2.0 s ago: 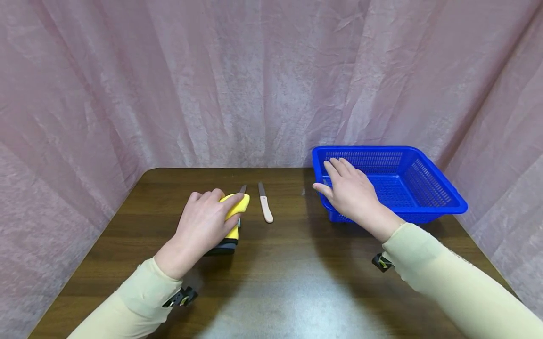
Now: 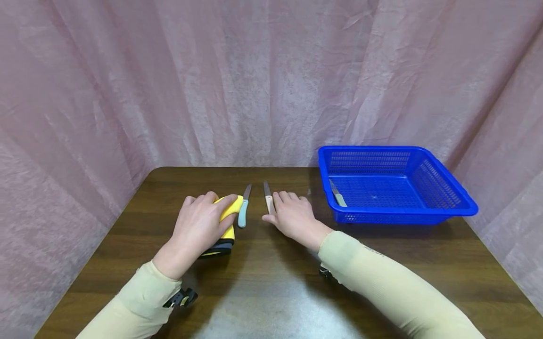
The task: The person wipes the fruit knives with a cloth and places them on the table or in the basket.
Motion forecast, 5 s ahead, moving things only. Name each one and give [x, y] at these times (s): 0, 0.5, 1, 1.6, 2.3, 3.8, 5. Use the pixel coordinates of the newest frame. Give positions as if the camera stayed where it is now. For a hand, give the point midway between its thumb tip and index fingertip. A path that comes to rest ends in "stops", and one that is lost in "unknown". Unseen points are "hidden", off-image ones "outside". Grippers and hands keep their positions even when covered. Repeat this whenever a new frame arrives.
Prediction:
yellow cloth with dark edging: [226, 223] [223, 221] [223, 221] [223, 222] [224, 222] [251, 218] [266, 230]
pink-handled fruit knife: [270, 201] [270, 201] [268, 200] [268, 200] [275, 205] [291, 211] [294, 216]
left hand: [233, 207] [232, 204] [230, 204] [229, 205] [231, 205] [260, 200] [278, 214]
right hand: [267, 206] [267, 209] [265, 211] [272, 210] [285, 211] [296, 217] [298, 221]

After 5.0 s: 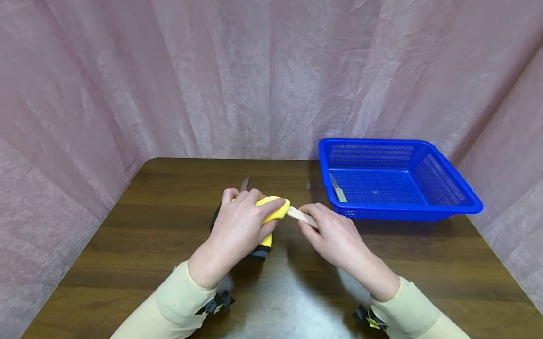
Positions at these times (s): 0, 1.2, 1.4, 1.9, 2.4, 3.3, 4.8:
yellow cloth with dark edging: [263, 226] [253, 220] [252, 218] [245, 216] [241, 213] [261, 224] [258, 225]
left hand: [275, 210] [263, 202] [261, 201] [255, 198] [250, 194] [273, 206] [271, 207]

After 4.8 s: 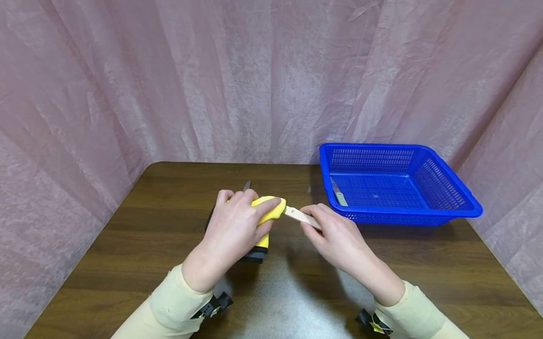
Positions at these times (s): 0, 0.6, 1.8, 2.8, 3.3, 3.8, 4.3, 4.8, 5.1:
yellow cloth with dark edging: [260, 227] [255, 223] [244, 216] [245, 214] [250, 217] [254, 220] [258, 221] [267, 227] [269, 230]
left hand: [272, 210] [265, 205] [253, 196] [254, 195] [261, 198] [264, 201] [269, 202] [278, 210] [282, 213]

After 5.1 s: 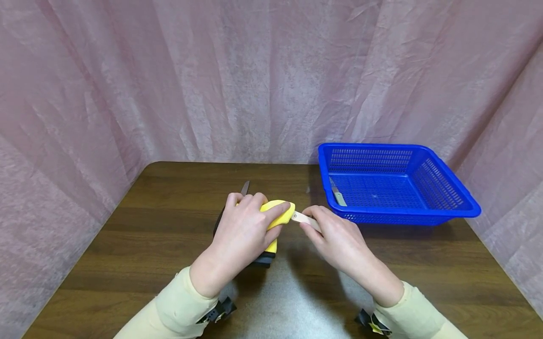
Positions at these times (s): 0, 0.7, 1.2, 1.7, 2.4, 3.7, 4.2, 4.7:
yellow cloth with dark edging: [268, 231] [264, 228] [256, 223] [249, 219] [252, 218] [267, 231] [258, 226] [251, 220]
left hand: [281, 214] [276, 211] [266, 206] [258, 201] [262, 200] [279, 214] [270, 208] [262, 202]

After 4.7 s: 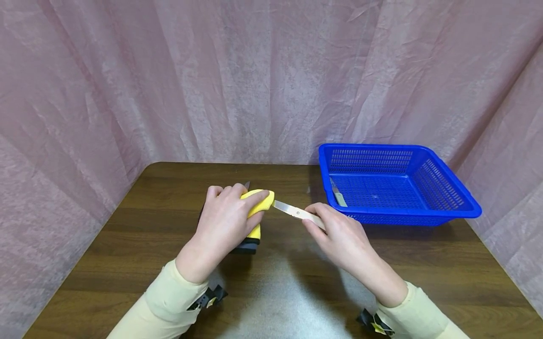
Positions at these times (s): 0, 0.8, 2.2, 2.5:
yellow cloth with dark edging: [251, 220] [242, 215] [231, 214] [228, 214]
pink-handled fruit knife: [297, 213] [299, 208] [360, 178] [367, 176]
left hand: [262, 202] [252, 195] [241, 196] [238, 195]
right hand: [301, 218] [305, 214] [363, 183] [368, 183]

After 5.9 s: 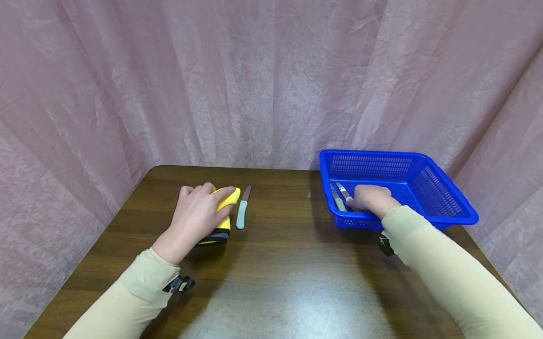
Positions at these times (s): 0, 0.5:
right hand: [351, 205] [348, 180]

